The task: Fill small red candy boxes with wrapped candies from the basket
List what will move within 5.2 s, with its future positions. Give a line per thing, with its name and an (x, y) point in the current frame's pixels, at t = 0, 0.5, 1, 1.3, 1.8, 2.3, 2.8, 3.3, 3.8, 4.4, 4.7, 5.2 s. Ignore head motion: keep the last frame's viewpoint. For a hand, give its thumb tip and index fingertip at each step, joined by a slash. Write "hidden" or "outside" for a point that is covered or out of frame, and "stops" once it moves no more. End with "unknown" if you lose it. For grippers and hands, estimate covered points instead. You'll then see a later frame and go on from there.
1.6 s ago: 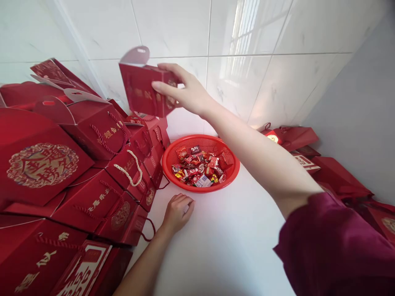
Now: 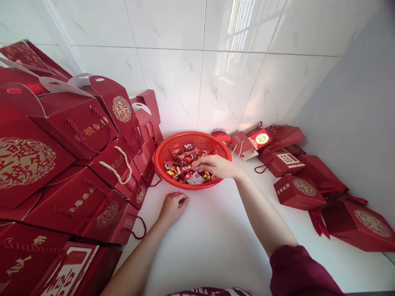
red gift box with white interior: (299, 192) (299, 192) (283, 190) (243, 199) (205, 211) (207, 217) (203, 219) (207, 218) (209, 220) (212, 216) (209, 214) (206, 219)
left hand: (188, 199)/(188, 203) (189, 197)/(190, 201) (190, 197)/(191, 200) (191, 201)/(193, 201) (195, 211)/(198, 195) (191, 205)/(190, 222) (198, 241)/(203, 214) (203, 243)/(197, 190) (206, 243)/(203, 199) (214, 237)/(207, 199) (212, 233)/(205, 194) (205, 233)/(203, 216)
right hand: (201, 166)/(194, 168) (251, 163)/(245, 161) (274, 175)/(281, 174) (237, 199)/(236, 190) (222, 212)/(216, 217) (229, 210)/(218, 221) (222, 219)/(218, 219) (221, 218)/(211, 197) (219, 202)/(216, 208) (224, 196)/(215, 195) (214, 242)/(209, 192) (209, 242)/(203, 199)

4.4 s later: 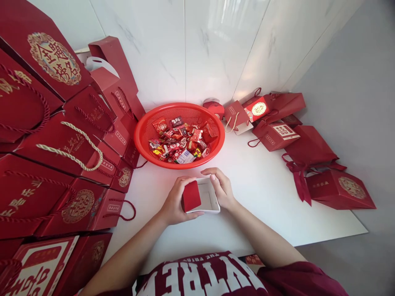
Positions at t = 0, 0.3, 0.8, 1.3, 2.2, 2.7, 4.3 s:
left hand: (203, 215)/(195, 179) (199, 213)/(192, 175) (193, 214)/(190, 198) (179, 193)/(186, 174) (198, 218)/(184, 170) (199, 226)/(191, 181) (193, 211)/(187, 175)
right hand: (213, 175)/(203, 174) (202, 221)/(197, 172) (197, 221)/(190, 181) (199, 219)/(194, 175) (200, 218)/(204, 171) (208, 221)/(205, 175) (189, 149)/(192, 146)

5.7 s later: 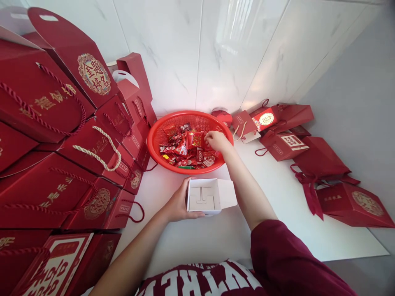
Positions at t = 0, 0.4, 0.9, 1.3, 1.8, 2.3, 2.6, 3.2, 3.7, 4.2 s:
white and red candy packet: hidden hidden (204, 153) (205, 154) (198, 161) (203, 159) (198, 170) (200, 155) (199, 159) (205, 198)
right hand: (208, 141)/(203, 142) (211, 166)/(206, 158) (202, 157)/(196, 150) (200, 147)/(203, 153) (201, 167)/(199, 170) (204, 165)/(202, 167) (202, 170)/(202, 167) (205, 148)/(203, 150) (200, 158)/(201, 158) (209, 190)/(205, 196)

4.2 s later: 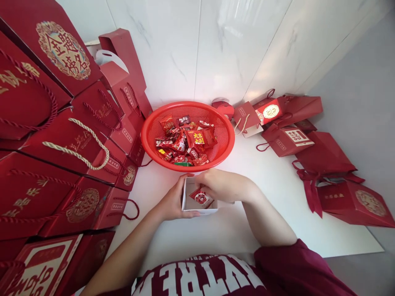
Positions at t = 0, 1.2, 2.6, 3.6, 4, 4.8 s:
white and red candy packet: (201, 197) (196, 203) stops
small red wrapped candy: hidden hidden (211, 174) (196, 185) hidden hidden
right hand: (206, 189)/(201, 195) (199, 162)/(195, 163) (207, 165)/(200, 155) (206, 185)/(199, 187) unknown

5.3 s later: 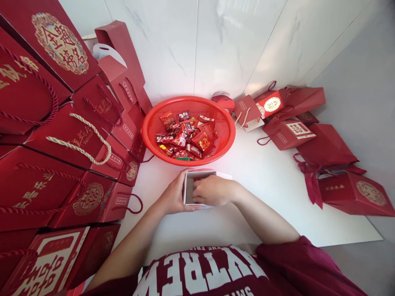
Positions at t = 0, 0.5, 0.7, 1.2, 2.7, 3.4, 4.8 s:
red gift box with white interior: (199, 189) (199, 190) (199, 191) (199, 190) (200, 189) (199, 188) (204, 200)
small red wrapped candy: hidden (196, 198) (197, 190) hidden hidden hidden hidden
left hand: (201, 210)/(195, 171) (200, 212)/(195, 172) (200, 211)/(195, 172) (199, 211)/(194, 170) (200, 210)/(193, 169) (199, 210)/(192, 169) (186, 162)/(185, 157)
right hand: (196, 201)/(202, 204) (201, 203)/(191, 206) (201, 188)/(195, 191) (198, 197)/(197, 191) (197, 153)/(199, 152) (201, 145)/(198, 139) (204, 141)/(204, 137)

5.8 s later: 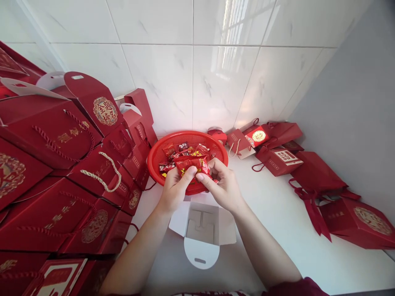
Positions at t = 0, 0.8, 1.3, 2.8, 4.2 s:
red snack packet with yellow characters: (192, 166) (197, 181) (198, 185) (205, 172) (203, 164)
left hand: (195, 167)/(203, 163) (201, 172)/(210, 167) (202, 176)/(210, 172) (204, 178)/(211, 173) (195, 166)/(205, 171)
right hand: (198, 174)/(209, 179) (202, 171)/(207, 184) (201, 172)/(210, 185) (215, 162)/(215, 179) (199, 175)/(205, 190)

